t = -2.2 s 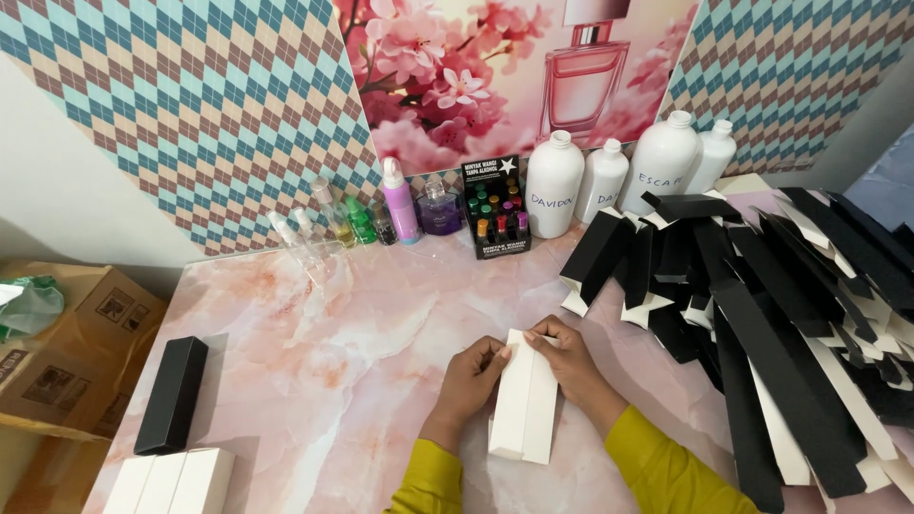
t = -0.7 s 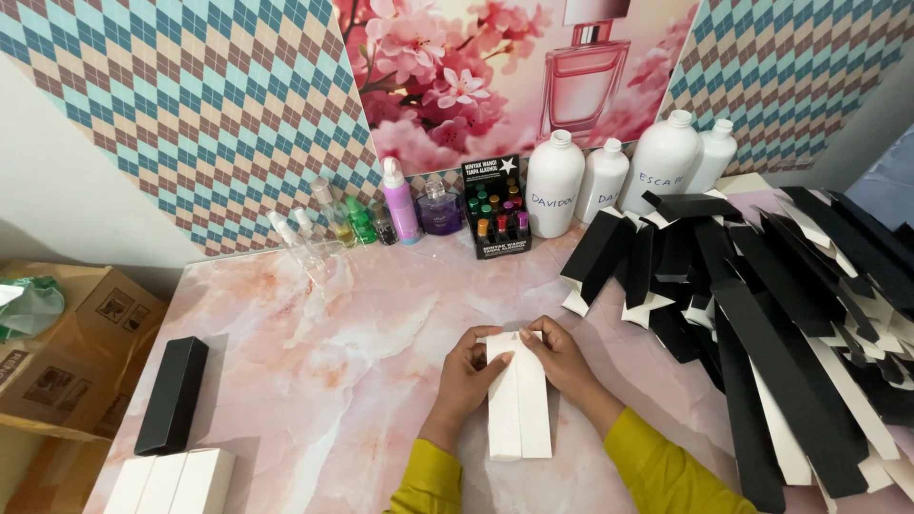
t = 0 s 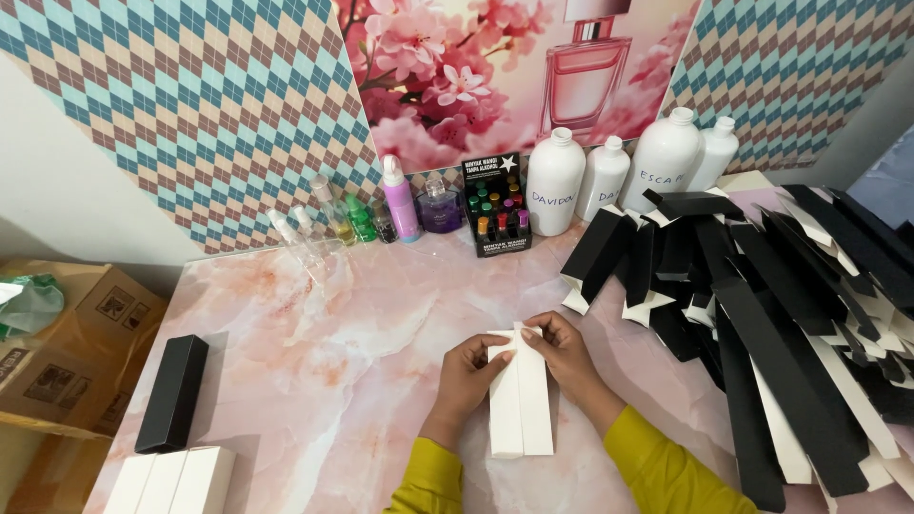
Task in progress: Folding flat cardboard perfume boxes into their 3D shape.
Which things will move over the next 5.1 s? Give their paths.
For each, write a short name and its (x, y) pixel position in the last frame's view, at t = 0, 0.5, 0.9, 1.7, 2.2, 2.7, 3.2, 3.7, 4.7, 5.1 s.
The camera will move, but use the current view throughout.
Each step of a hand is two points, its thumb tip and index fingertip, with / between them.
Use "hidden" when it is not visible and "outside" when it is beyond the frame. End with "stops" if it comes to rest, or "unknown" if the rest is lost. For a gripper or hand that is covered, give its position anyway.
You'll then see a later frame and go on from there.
white cardboard perfume box: (520, 393) (520, 393) (520, 394) (522, 393) (520, 402) (523, 407) (520, 404) (524, 387) (505, 413) (517, 411)
left hand: (507, 357)/(504, 344) (508, 358)/(506, 345) (509, 358)/(506, 345) (508, 358)/(506, 345) (509, 363)/(504, 351) (519, 448)/(497, 375) (522, 449)/(500, 377) (508, 423)/(495, 372) (511, 427)/(490, 374) (529, 430)/(481, 356)
right hand: (523, 332)/(526, 324) (525, 329)/(526, 324) (522, 335)/(529, 332) (520, 335)/(521, 330) (515, 347)/(521, 341) (514, 364)/(523, 354) (526, 425)/(531, 396) (551, 375)/(547, 366) (525, 393)/(524, 364) (520, 398)/(520, 380)

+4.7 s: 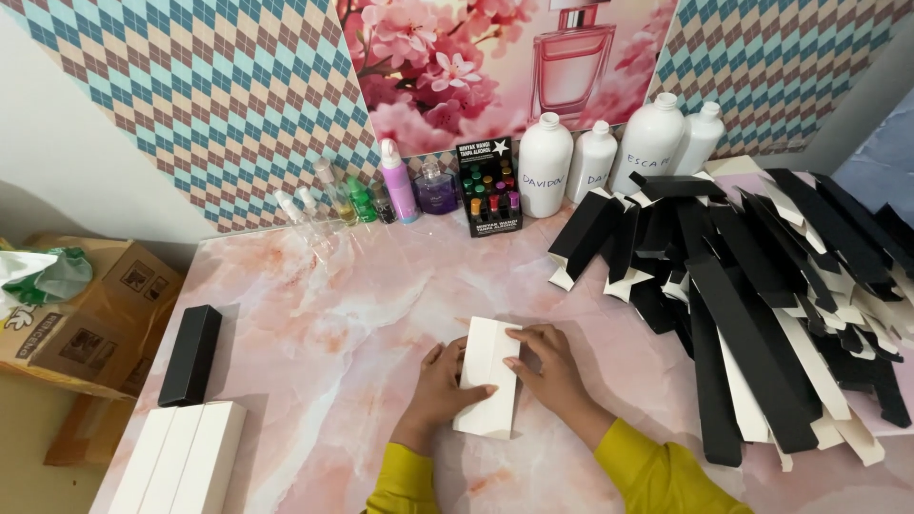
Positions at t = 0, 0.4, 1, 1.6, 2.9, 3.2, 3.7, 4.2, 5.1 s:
white cardboard perfume box: (488, 377) (500, 376) (498, 374) (489, 353) (494, 355) (492, 361) (498, 364) (500, 377) (476, 362)
left hand: (493, 389)/(477, 343) (511, 393)/(468, 326) (506, 394)/(467, 327) (491, 373)/(458, 315) (502, 373)/(451, 340) (508, 382)/(452, 354) (512, 388)/(476, 355) (510, 392)/(474, 359) (475, 362)/(451, 339)
right hand: (508, 360)/(508, 333) (503, 364)/(505, 349) (495, 388)/(510, 357) (510, 344)/(515, 320) (508, 366)/(506, 322) (508, 375)/(508, 346) (516, 376)/(508, 356) (520, 381)/(517, 357) (522, 373)/(517, 333)

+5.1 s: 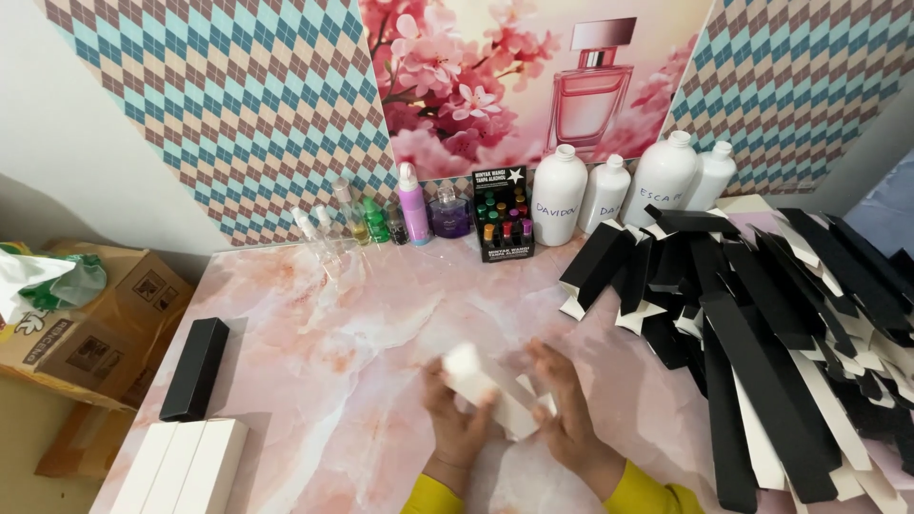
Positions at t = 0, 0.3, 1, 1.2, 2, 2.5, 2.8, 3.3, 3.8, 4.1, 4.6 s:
white cardboard perfume box: (493, 391) (433, 355) (527, 375) (510, 391) stops
left hand: (490, 391)/(466, 366) (398, 361)/(388, 368) (497, 397)/(476, 352) (507, 405)/(489, 368) (501, 417)/(500, 392) (503, 419)/(501, 393) (504, 419)/(502, 395) (502, 418)/(499, 400) (501, 418)/(500, 398) (502, 419)/(503, 397) (499, 415)/(494, 405)
right hand: (540, 406)/(537, 364) (503, 399)/(517, 344) (534, 389)/(561, 348) (517, 411)/(532, 370) (534, 407)/(517, 396) (525, 411)/(520, 403) (532, 408)/(519, 403) (527, 407)/(522, 403) (524, 411)/(520, 405) (523, 410)/(521, 407) (521, 414)/(533, 396)

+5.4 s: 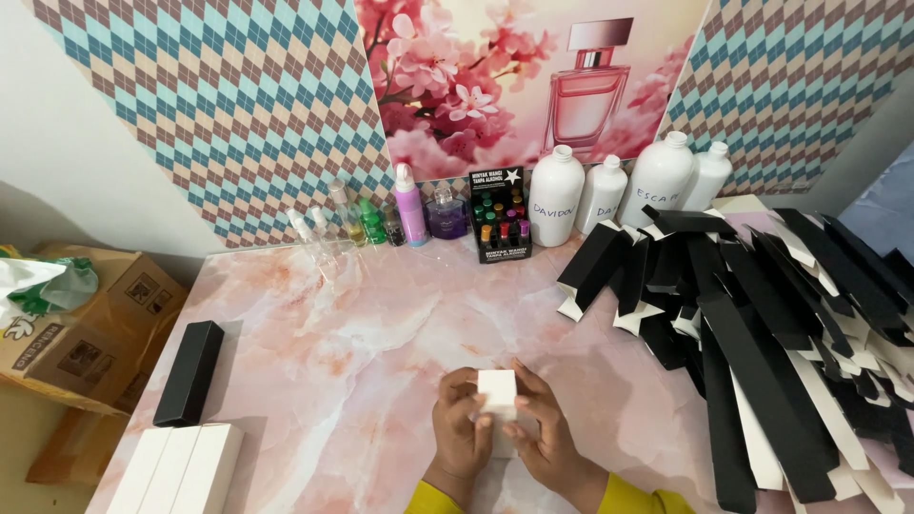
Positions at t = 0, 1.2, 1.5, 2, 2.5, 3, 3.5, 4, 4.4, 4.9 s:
white cardboard perfume box: (498, 403) (507, 409) (512, 419) (501, 399) (507, 395) (518, 406) (510, 409) (503, 424) (506, 402) (514, 412)
left hand: (482, 416)/(482, 397) (509, 418)/(486, 352) (497, 401)/(497, 369) (496, 390)/(476, 345) (515, 446)/(495, 358) (510, 453)/(507, 374) (498, 402)/(496, 357) (513, 432)/(503, 372) (490, 390)/(499, 366) (515, 442)/(507, 376)
right hand: (512, 424)/(516, 403) (517, 365)/(506, 346) (506, 381)/(505, 346) (515, 365)/(516, 346) (499, 406)/(514, 333) (538, 346)/(549, 347) (511, 376)/(537, 327) (521, 361)/(525, 346) (508, 386)/(518, 338) (523, 359)/(521, 348)

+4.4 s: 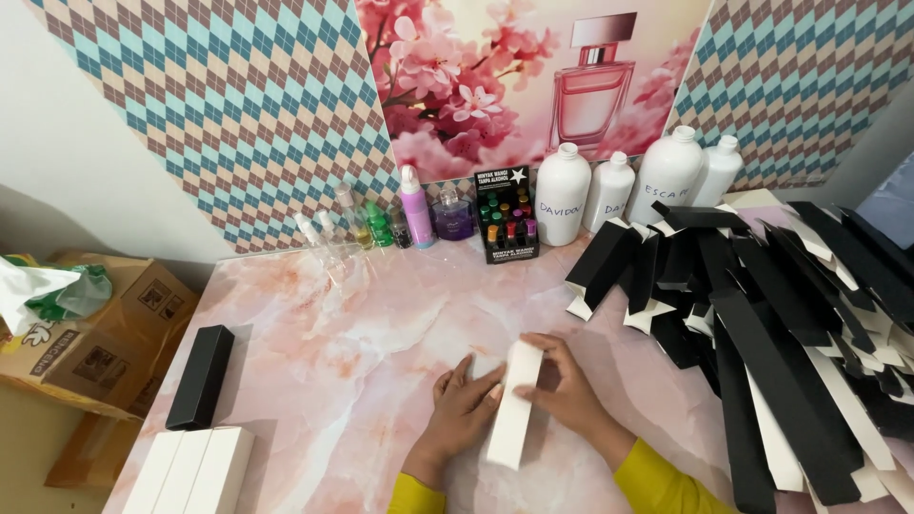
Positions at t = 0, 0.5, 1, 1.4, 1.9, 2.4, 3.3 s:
white cardboard perfume box: (514, 404) (522, 414) (510, 404) (501, 411) (407, 480) (285, 509) (225, 494)
left hand: (498, 392)/(507, 367) (523, 444)/(515, 377) (498, 409)/(501, 390) (491, 466)/(468, 423) outside outside outside
right hand: (516, 388)/(526, 339) (531, 360)/(528, 350) (540, 356)/(527, 346) (533, 368)/(526, 361) (465, 463)/(437, 436) (336, 483)/(309, 453) (275, 485)/(243, 456)

